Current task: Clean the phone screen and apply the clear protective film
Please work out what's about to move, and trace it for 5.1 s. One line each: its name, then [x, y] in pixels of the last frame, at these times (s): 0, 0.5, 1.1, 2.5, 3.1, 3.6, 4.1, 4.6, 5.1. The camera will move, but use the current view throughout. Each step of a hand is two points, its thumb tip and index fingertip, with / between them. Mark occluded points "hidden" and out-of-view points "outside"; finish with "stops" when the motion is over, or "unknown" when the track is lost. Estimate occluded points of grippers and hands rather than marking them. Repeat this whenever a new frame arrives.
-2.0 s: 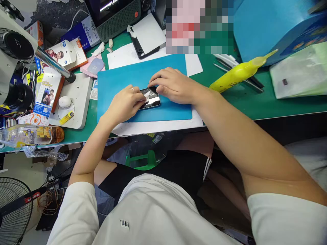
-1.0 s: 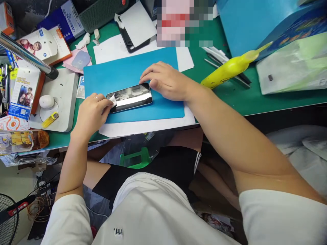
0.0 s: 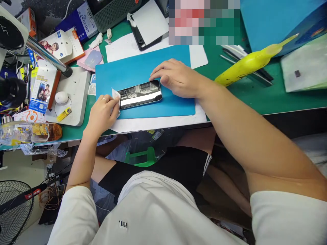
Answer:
white cleaning wipe: [116, 97] [115, 94] [121, 90] [150, 94] [126, 88] [128, 90] [142, 81] [152, 84] [153, 81]
left hand: [118, 104]/[121, 100] [111, 102]/[119, 96] [118, 102]/[126, 95] [140, 115]/[151, 100] [121, 106]/[128, 93] [123, 107]/[131, 95] [136, 100]/[143, 87] [145, 108]/[152, 92] [145, 103]/[154, 87]
right hand: [159, 76]/[146, 85] [160, 77]/[146, 85] [159, 77]/[145, 87] [158, 76]/[144, 84] [158, 74]/[144, 84] [161, 76]/[146, 86] [155, 78]/[145, 82] [157, 75]/[144, 77] [156, 73]/[143, 76]

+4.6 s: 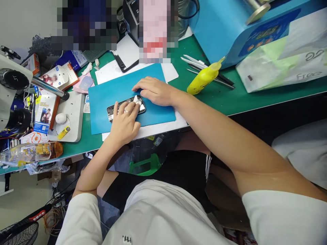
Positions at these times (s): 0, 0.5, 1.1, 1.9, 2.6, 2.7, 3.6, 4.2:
white cleaning wipe: [137, 100] [138, 98] [138, 96] [141, 99] [125, 104] [136, 102] [116, 119] [112, 114]
left hand: [134, 120]/[139, 106] [134, 116]/[140, 102] [134, 116]/[140, 101] [138, 120]/[144, 105] [125, 122]/[130, 107] [132, 122]/[137, 106] [120, 136]/[120, 120] [113, 128]/[114, 114]

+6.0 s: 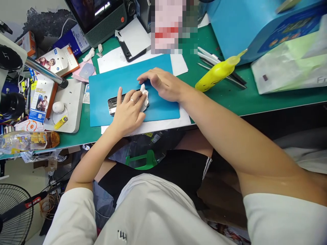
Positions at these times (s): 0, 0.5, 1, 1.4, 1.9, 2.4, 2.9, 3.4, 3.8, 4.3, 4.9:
white cleaning wipe: [145, 95] [143, 94] [134, 100] [134, 99] [117, 100] [105, 111] [108, 101] [108, 106] [110, 106] stops
left hand: [140, 109]/[147, 96] [139, 112]/[145, 97] [133, 117]/[138, 100] [134, 115]/[139, 99] [118, 111]/[122, 99] [108, 120]/[102, 109] [103, 100]/[108, 101] [121, 122]/[115, 100] [118, 118]/[116, 103] stops
right hand: [151, 79]/[134, 86] [149, 79]/[132, 85] [148, 79]/[130, 85] [148, 82]/[135, 87] [148, 82]/[136, 87] [131, 107]/[125, 91] [116, 122]/[112, 103] [115, 118]/[111, 106] [117, 109]/[115, 106] [115, 107]/[114, 106] [113, 106]/[114, 105]

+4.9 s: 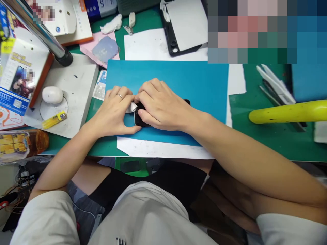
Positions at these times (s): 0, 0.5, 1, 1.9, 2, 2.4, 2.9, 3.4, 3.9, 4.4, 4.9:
white cleaning wipe: [132, 108] [131, 105] [132, 108] [127, 104] [127, 101] [127, 102] [127, 103] [130, 104] [128, 102] [128, 97] [138, 103]
clear screen protector with black rim: hidden hidden hidden [160, 96] [162, 93] [162, 93] [162, 94] [166, 91] [160, 82] [160, 83] [163, 85]
left hand: [137, 124]/[138, 103] [138, 125]/[138, 104] [139, 126]/[137, 107] [138, 122]/[136, 99] [138, 122]/[136, 98] [137, 121]/[135, 98] [138, 120]/[135, 98] [138, 94]/[134, 101] [134, 88]/[129, 96] [127, 93]/[128, 87] [135, 114]/[139, 97]
right hand: [137, 107]/[134, 104] [138, 106]/[132, 103] [139, 107]/[135, 106] [204, 60]/[173, 78] [206, 61]/[172, 80] [191, 70]/[168, 88] [194, 67]/[173, 87] [244, 60]/[183, 87] [209, 54]/[177, 77] [185, 74]/[172, 62] [191, 79]/[170, 79]

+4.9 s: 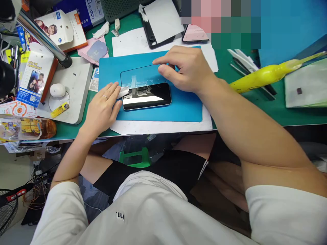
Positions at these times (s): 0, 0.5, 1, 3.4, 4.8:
white cleaning wipe: [123, 92] [117, 83] [116, 72] [129, 93] [139, 88]
left hand: [121, 101]/[124, 87] [112, 83]/[109, 86] [116, 69]/[112, 71] [146, 116]/[135, 92] [162, 109]/[152, 88]
right hand: [156, 66]/[147, 70] [160, 80]/[155, 85] [166, 71]/[161, 85] [166, 70]/[167, 82] [170, 65]/[173, 82]

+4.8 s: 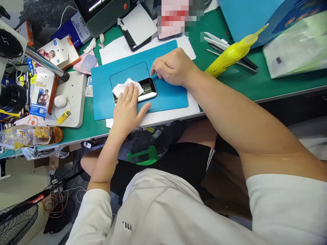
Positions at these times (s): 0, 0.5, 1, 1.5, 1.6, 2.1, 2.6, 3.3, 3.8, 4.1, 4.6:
white cleaning wipe: [128, 88] [134, 90] [116, 103] [146, 88] [146, 88] [133, 87] [108, 98] [139, 92] [147, 93] [143, 98] [155, 77]
left hand: [151, 104]/[141, 87] [153, 111]/[143, 92] [138, 124]/[125, 102] [168, 117]/[158, 90] [169, 112]/[158, 88] [153, 104]/[142, 86] [123, 116]/[117, 101] [143, 108]/[147, 93] [142, 106]/[147, 90] [137, 110]/[142, 95] [153, 89]/[153, 79]
right hand: [148, 65]/[156, 78] [151, 77]/[151, 81] [150, 99]/[144, 82] [153, 98]/[145, 83] [153, 98]/[145, 83] [151, 101]/[145, 72] [150, 100]/[146, 82] [160, 78]/[144, 81] [157, 79]/[144, 82] [158, 80]/[144, 82] [163, 68]/[146, 66]

